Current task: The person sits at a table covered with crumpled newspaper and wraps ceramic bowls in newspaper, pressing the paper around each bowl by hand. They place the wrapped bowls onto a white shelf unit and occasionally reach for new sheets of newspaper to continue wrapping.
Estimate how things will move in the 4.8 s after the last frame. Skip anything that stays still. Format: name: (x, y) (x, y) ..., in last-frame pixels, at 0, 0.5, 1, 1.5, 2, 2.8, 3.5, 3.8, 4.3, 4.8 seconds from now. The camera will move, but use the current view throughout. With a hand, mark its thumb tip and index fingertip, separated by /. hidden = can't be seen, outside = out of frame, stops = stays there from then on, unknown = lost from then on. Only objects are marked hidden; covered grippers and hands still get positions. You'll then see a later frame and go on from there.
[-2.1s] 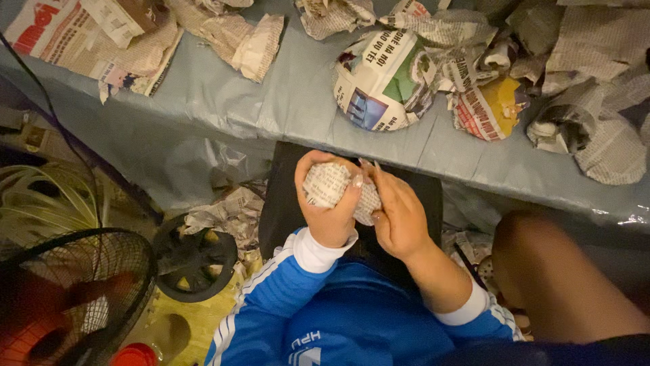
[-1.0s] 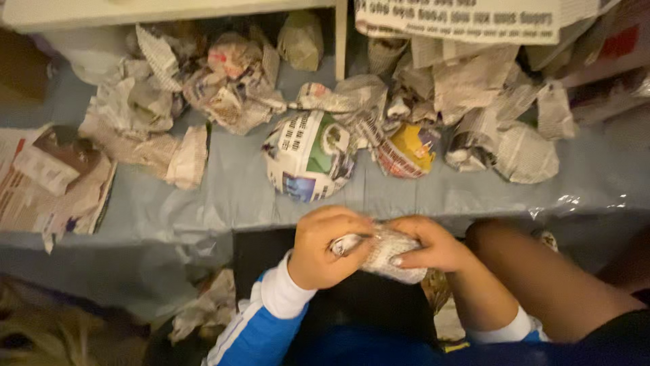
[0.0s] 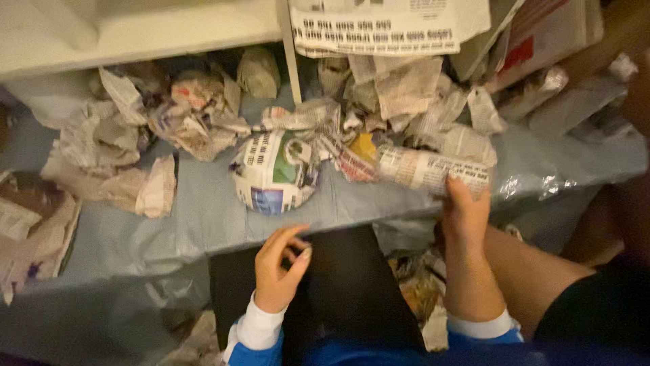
slim cylindrical newspaper-wrapped bundle: (432, 171) (348, 98) (313, 101) stops
round newspaper-wrapped bundle with red stripe: (259, 72) (259, 72) (259, 72) (259, 72) (253, 69) (256, 92) (254, 148) (245, 154) (320, 217) (360, 248)
large newspaper-wrapped bowl with green and blue pictures: (274, 171) (268, 158) (267, 160) (264, 155) (268, 160) stops
left hand: (309, 249)/(304, 222) (289, 189)/(260, 144) (275, 190)/(253, 148) (267, 187)/(243, 146) (216, 140)/(198, 122) (210, 133)/(200, 121) (235, 146)/(205, 111) (233, 159)/(170, 122) (299, 222)/(289, 186) (345, 234)/(346, 202)
right hand: (445, 181)/(457, 164) (341, 110)/(362, 74) (287, 131)/(289, 105) (285, 138)/(278, 121) (221, 75)/(220, 35) (233, 51)/(229, 53) (222, 103)/(216, 122) (211, 98)/(210, 106) (313, 218)/(313, 175) (399, 225)/(383, 211)

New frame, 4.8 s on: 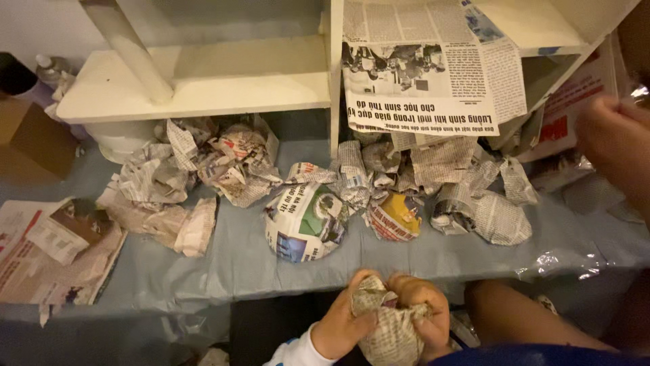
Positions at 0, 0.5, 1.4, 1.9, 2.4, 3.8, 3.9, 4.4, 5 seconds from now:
round newspaper-wrapped bundle with red stripe: (389, 323) (400, 314) (273, 170) (278, 148) (267, 154) stops
newspaper-wrapped cup with dark print: (454, 209) (454, 209) (454, 209) (454, 209) (441, 201) (386, 300) (389, 307) (396, 330) (379, 335)
left hand: (380, 318)/(381, 281) (378, 298)/(376, 283) (268, 139)/(261, 161) (307, 150)/(292, 151) (363, 273)/(366, 258) (386, 328)/(353, 301) (391, 337)/(358, 308) (396, 349)/(378, 299) (366, 301)/(374, 310)
right hand: (435, 311)/(417, 292) (422, 287)/(403, 279) (420, 254)/(437, 238) (420, 239)/(432, 220) (430, 190)/(431, 174) (400, 311)/(417, 258) (405, 318)/(405, 262) (402, 351)/(396, 311) (382, 352)/(373, 319)

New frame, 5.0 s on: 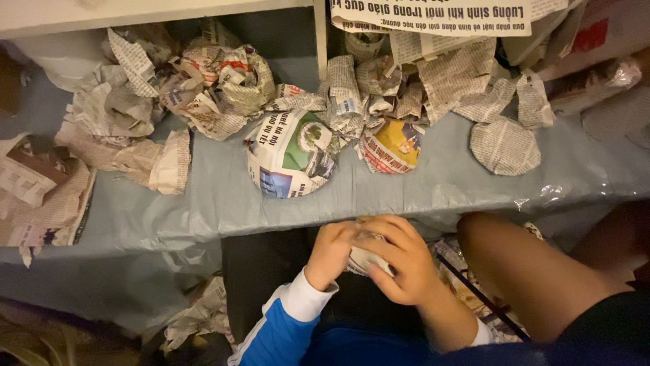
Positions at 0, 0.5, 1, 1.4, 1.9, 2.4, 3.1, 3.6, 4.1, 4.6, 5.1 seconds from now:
newspaper-wrapped cup with dark print: (368, 254) (440, 207) (454, 125) (434, 120) (445, 132) stops
large newspaper-wrapped bowl with green and blue pictures: (290, 154) (290, 154) (300, 145) (309, 136) (236, 114) (211, 126) (200, 125) stops
crumpled newspaper wrapper: hidden hidden hidden hidden (287, 141) (281, 138) (319, 150) (325, 197) (335, 221) (326, 192) (331, 200)
left hand: (356, 224)/(363, 232) (342, 216)/(349, 190) (315, 193)/(299, 155) (297, 169)/(290, 128) (214, 157)/(191, 134) (189, 150)/(162, 141) (259, 182)/(222, 151) (279, 182)/(281, 168) (310, 193)/(310, 171) (311, 191)/(304, 161) (322, 210)/(307, 159)
right hand: (369, 267)/(360, 239) (475, 200)/(465, 198) (441, 140)/(463, 129) (414, 141)/(437, 119) (317, 182)/(318, 138) (290, 170)/(289, 126) (343, 128)/(323, 129) (359, 157)/(328, 171) (344, 207)/(337, 194) (336, 188)/(328, 162) (357, 178)/(352, 168)

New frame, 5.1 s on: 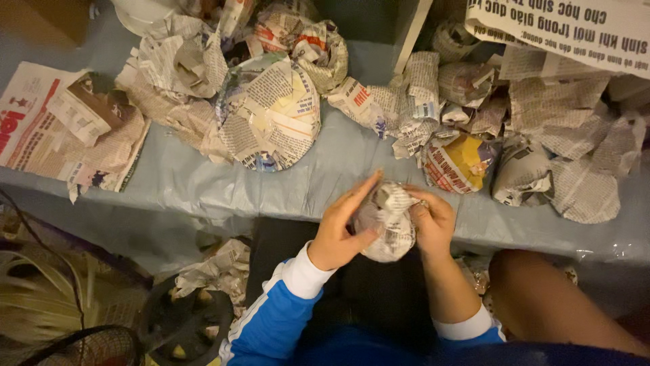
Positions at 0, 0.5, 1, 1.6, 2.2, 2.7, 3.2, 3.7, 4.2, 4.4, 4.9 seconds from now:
crumpled newspaper wrapper: (386, 221) (388, 219) (389, 222) (396, 227) (372, 206) (378, 216) (366, 195) (386, 216) (318, 64) (372, 31) (349, 106)
cream ceramic mug with blue pattern: hidden hidden hidden hidden hidden hidden hidden hidden (414, 187) (403, 188) (413, 209)
newspaper sheet with bold headline and photos: (561, 30) (561, 30) (561, 30) (561, 30) (561, 30) (561, 30) (561, 30) (561, 30) (561, 30) (561, 30) outside
left hand: (377, 230)/(373, 175) (380, 232)/(364, 187) (374, 225)/(367, 181) (416, 275)/(363, 189) (325, 193)/(353, 173) (333, 198)/(355, 179) (312, 193)/(330, 178) (336, 200)/(345, 201) (271, 60)/(262, 59) (345, 57)/(257, 30) (343, 159)/(345, 132)
right hand: (413, 199)/(410, 187) (431, 210)/(426, 183) (424, 198)/(417, 190) (415, 200)/(407, 194) (399, 220)/(405, 190) (421, 195)/(432, 177) (450, 222)/(464, 211) (404, 208)/(409, 197) (437, 187)/(446, 206) (429, 181)/(438, 195) (565, 68)/(611, 4)

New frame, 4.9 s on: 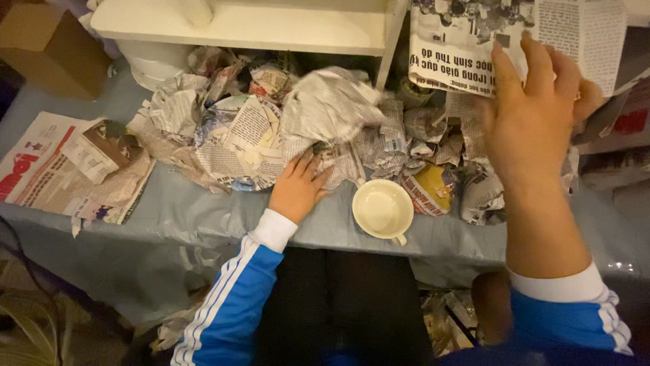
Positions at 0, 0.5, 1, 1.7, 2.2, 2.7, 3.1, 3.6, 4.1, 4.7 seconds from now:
cream ceramic mug with blue pattern: (382, 209) (382, 209) (382, 209) (416, 238) (413, 272) (411, 307) (408, 333) (388, 318) (360, 315) (379, 338)
newspaper sheet with bold headline and photos: (498, 43) (538, 100) (413, 284) (310, 291) (381, 294) (493, 323) (377, 294) (356, 272) (339, 275) (352, 285)
left hand: (329, 187)/(330, 163) (346, 213)/(346, 198) (325, 311)/(340, 294) (222, 295)/(228, 287) (356, 318)/(363, 306) (406, 300)/(424, 299) (299, 301)/(313, 294) (285, 292)/(300, 286) (280, 316)/(283, 295) (297, 336)/(299, 316)
right hand: (485, 105)/(502, 63) (582, 201)/(598, 184) (513, 239)/(499, 235) (419, 260)/(421, 252) outside outside (415, 345)/(404, 335) (400, 328)/(390, 319) (369, 316)/(358, 311) (375, 340)/(365, 330)

